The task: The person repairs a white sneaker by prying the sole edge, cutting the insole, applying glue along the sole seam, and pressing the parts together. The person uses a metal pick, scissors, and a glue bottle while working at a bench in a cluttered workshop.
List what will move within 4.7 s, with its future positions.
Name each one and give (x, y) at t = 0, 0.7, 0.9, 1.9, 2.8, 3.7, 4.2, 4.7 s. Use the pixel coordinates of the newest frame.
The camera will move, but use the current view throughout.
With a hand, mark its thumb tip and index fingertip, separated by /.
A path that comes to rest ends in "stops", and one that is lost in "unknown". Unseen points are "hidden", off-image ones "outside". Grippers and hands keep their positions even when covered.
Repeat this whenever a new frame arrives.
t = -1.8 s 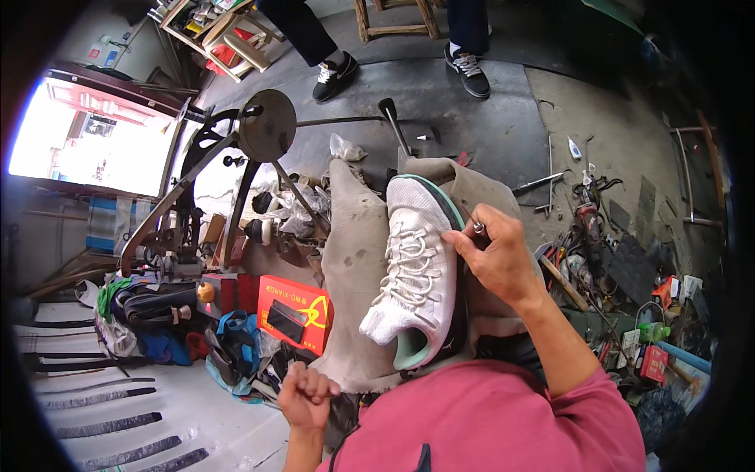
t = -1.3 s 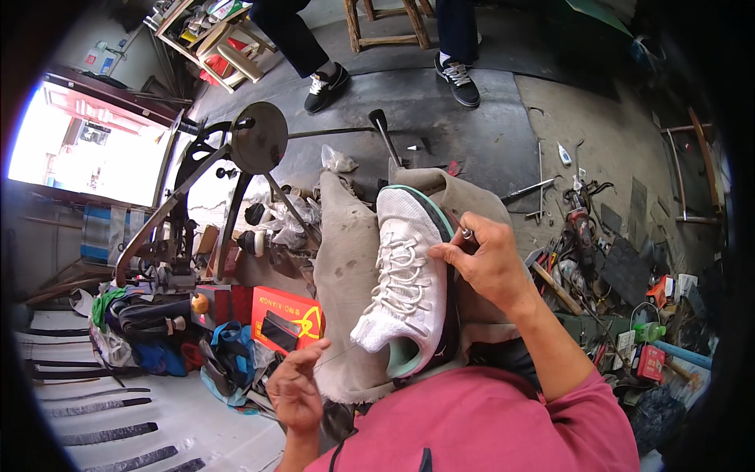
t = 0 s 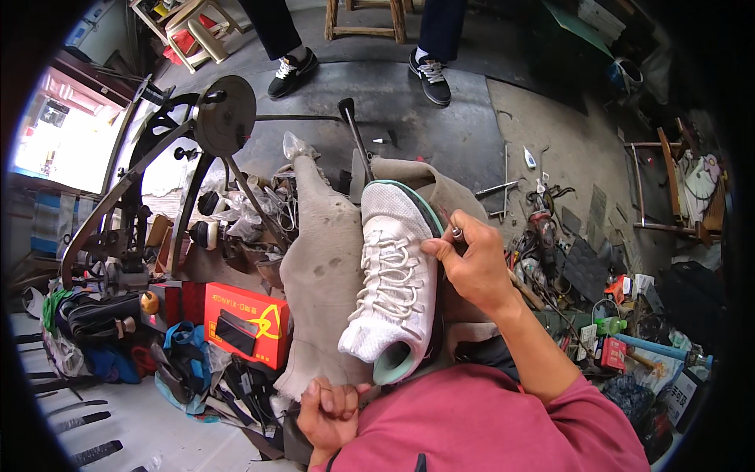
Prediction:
metal pick (awl): (457, 232) (473, 225) (472, 227) (446, 261) (457, 279) (455, 265) (461, 255) (459, 238)
left hand: (306, 380)/(323, 405) (387, 372)/(375, 345) (425, 341)/(406, 322) (437, 332)/(426, 273) (429, 327)/(414, 274) (423, 331)/(423, 282) (427, 334)/(410, 274) (426, 333)/(422, 272)
right hand: (425, 242)/(452, 242) (441, 232)/(451, 238) (441, 234)/(451, 241) (446, 275)/(438, 237) (457, 288)/(448, 249) (463, 282)/(447, 242) (479, 269)/(453, 241) (473, 241)/(456, 240)

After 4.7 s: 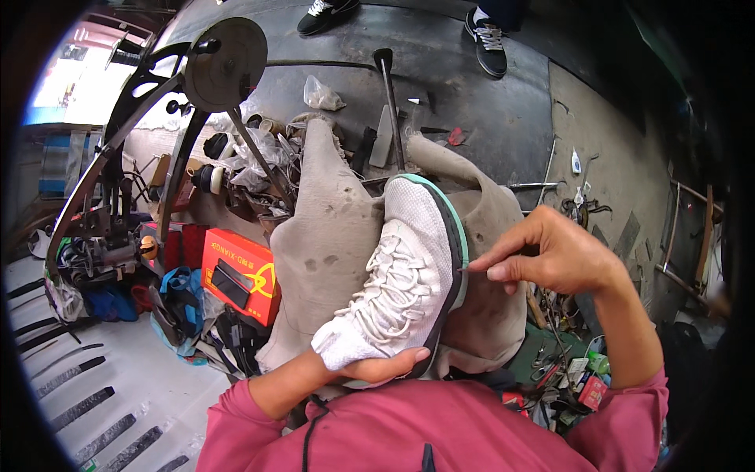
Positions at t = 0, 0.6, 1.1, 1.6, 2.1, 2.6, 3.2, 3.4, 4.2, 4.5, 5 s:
white sneaker with black and mint sole: (407, 281) (416, 280) (424, 282) (424, 279) (426, 279) (413, 287) (410, 292) (413, 284) (411, 278) (421, 269) (415, 282)
metal pick (awl): (481, 269) (493, 273) (501, 269) (506, 265) (508, 250) (514, 239) (505, 247) (500, 252) (495, 255) (501, 260) (493, 247)
left hand: (416, 356)/(430, 288) (410, 359)/(440, 302) (420, 363)/(442, 316) (442, 362)/(453, 326) (451, 344)/(460, 293) (450, 354)/(454, 296) (343, 346)/(334, 342) (347, 340)/(332, 330) (414, 374)/(400, 316) (444, 356)/(433, 272) (451, 341)/(444, 256)
right hand: (496, 278)/(477, 269) (495, 282)/(481, 270) (493, 281)/(490, 269) (499, 275)/(495, 262) (497, 259)/(506, 257) (503, 250)/(509, 243) (495, 256)/(493, 250) (491, 257)/(486, 250) (486, 263)/(487, 257) (491, 270)/(498, 266) (486, 259)/(494, 253)

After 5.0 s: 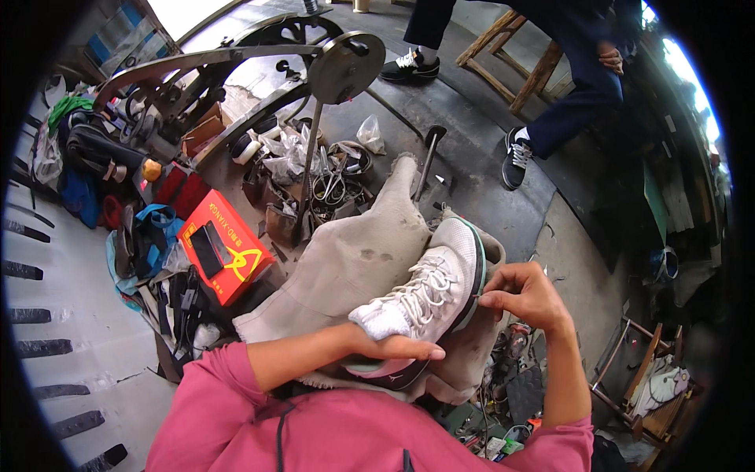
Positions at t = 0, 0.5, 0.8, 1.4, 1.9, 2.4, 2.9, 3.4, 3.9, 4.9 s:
white sneaker with black and mint sole: (427, 301) (425, 298) (422, 296) (417, 298) (420, 302) (423, 303) (427, 309) (422, 308) (416, 308) (409, 302)
metal pick (awl): (488, 295) (487, 302) (489, 304) (534, 367) (489, 306) (483, 321) (485, 313) (490, 319) (490, 306) (481, 314)
left hand: (438, 357)/(445, 295) (430, 356)/(437, 308) (425, 351)/(434, 310) (417, 336)/(419, 302) (300, 341)/(305, 338) (340, 282)/(366, 266) (461, 293)/(466, 290) (462, 282)/(464, 276) (471, 270)/(477, 263) (313, 356)/(303, 358)
right hand: (482, 302)/(487, 301) (465, 311)/(489, 302) (467, 311)/(502, 311) (579, 342)/(552, 356) (446, 309)/(481, 302) (472, 321)/(478, 315) (484, 318)/(487, 304) (472, 315)/(480, 296) (473, 294)/(483, 276) (463, 305)/(473, 309)

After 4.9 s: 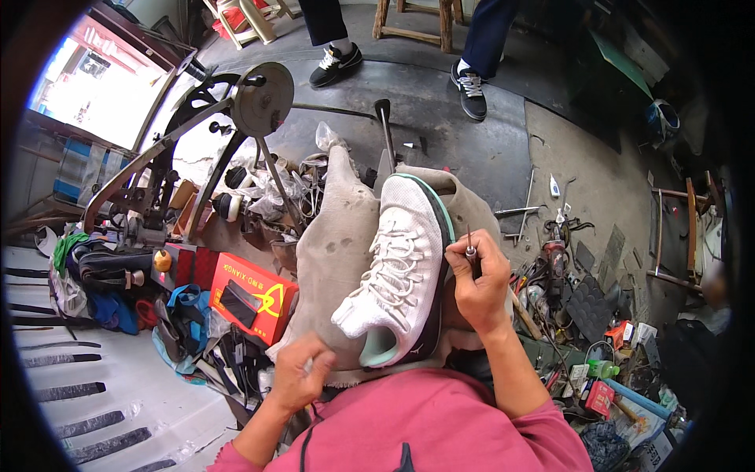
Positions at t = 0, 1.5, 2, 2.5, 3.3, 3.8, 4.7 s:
white sneaker with black and mint sole: (399, 271) (401, 274) (402, 272) (400, 277) (410, 265) (406, 271) (412, 284)
metal pick (awl): (471, 253) (470, 257) (474, 252) (476, 252) (481, 247) (483, 246) (511, 358)
left hand: (332, 354)/(328, 360) (295, 364)/(314, 391) (293, 360)/(306, 386) (269, 345)/(258, 330) (421, 324)/(416, 264) (413, 319)/(411, 272) (232, 312)/(234, 319)
right hand: (449, 251)/(460, 251) (445, 253)/(458, 256) (449, 250)/(460, 253) (450, 249)/(460, 252) (456, 245)/(463, 252) (463, 246)/(469, 253) (508, 357)/(512, 355)

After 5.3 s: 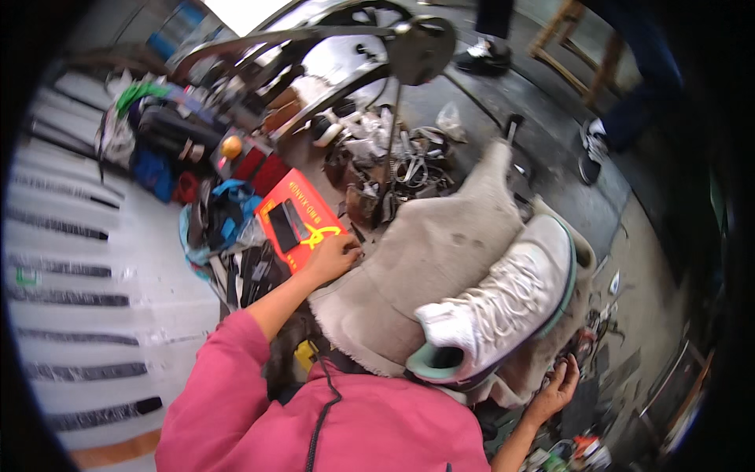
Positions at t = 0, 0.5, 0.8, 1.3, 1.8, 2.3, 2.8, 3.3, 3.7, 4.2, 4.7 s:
white sneaker with black and mint sole: (505, 304) (505, 304) (505, 304) (505, 304) (505, 304) (505, 304) (496, 321) (491, 315) (490, 313) (501, 309) (512, 309)
large metal scissors: (415, 172) (415, 172) (416, 179) (431, 169) (622, 352) (583, 390) (539, 402) (545, 376) (546, 373) (566, 389) (518, 370)
left hand: (358, 250)/(356, 247) (400, 199)/(398, 196) (416, 188)/(410, 187) (414, 189)/(409, 197) (541, 377)/(540, 357) (530, 356)/(546, 349) (542, 285)/(555, 288) (540, 281)/(549, 282) (539, 286)/(548, 284) (436, 216)/(436, 205) (454, 326)/(463, 302)
right hand: (563, 367)/(568, 358) (583, 347)/(587, 337) (581, 367)/(585, 359) (582, 338)/(589, 327) (591, 406)/(595, 356) (537, 374)/(551, 368) (549, 410)/(486, 415) (553, 370)/(494, 390) (547, 368)/(490, 382) (540, 373)/(528, 377) (467, 358)/(517, 349)

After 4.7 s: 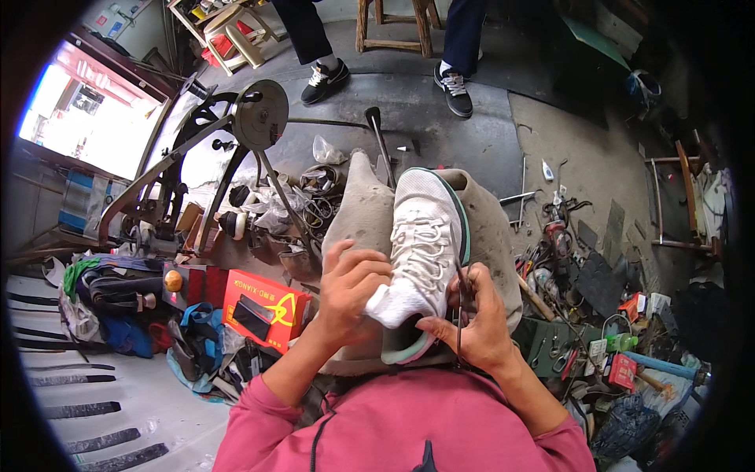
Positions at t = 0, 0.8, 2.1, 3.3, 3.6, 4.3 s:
white sneaker with black and mint sole: (425, 260) (413, 209) (408, 206) (407, 205) (403, 207) (410, 204)
large metal scissors: (459, 301) (502, 210) (473, 251) (484, 270) (549, 294) hidden
left hand: (394, 305)/(385, 282) (381, 275)/(380, 269) (426, 295)/(429, 273) (431, 291)/(435, 277) (415, 290)/(426, 277) (432, 299)/(440, 277)
right hand: (419, 322)/(460, 286) (457, 222)/(463, 214) (447, 220)/(470, 265) (469, 281)/(494, 302) (529, 303)/(547, 304) (524, 298)/(535, 304)

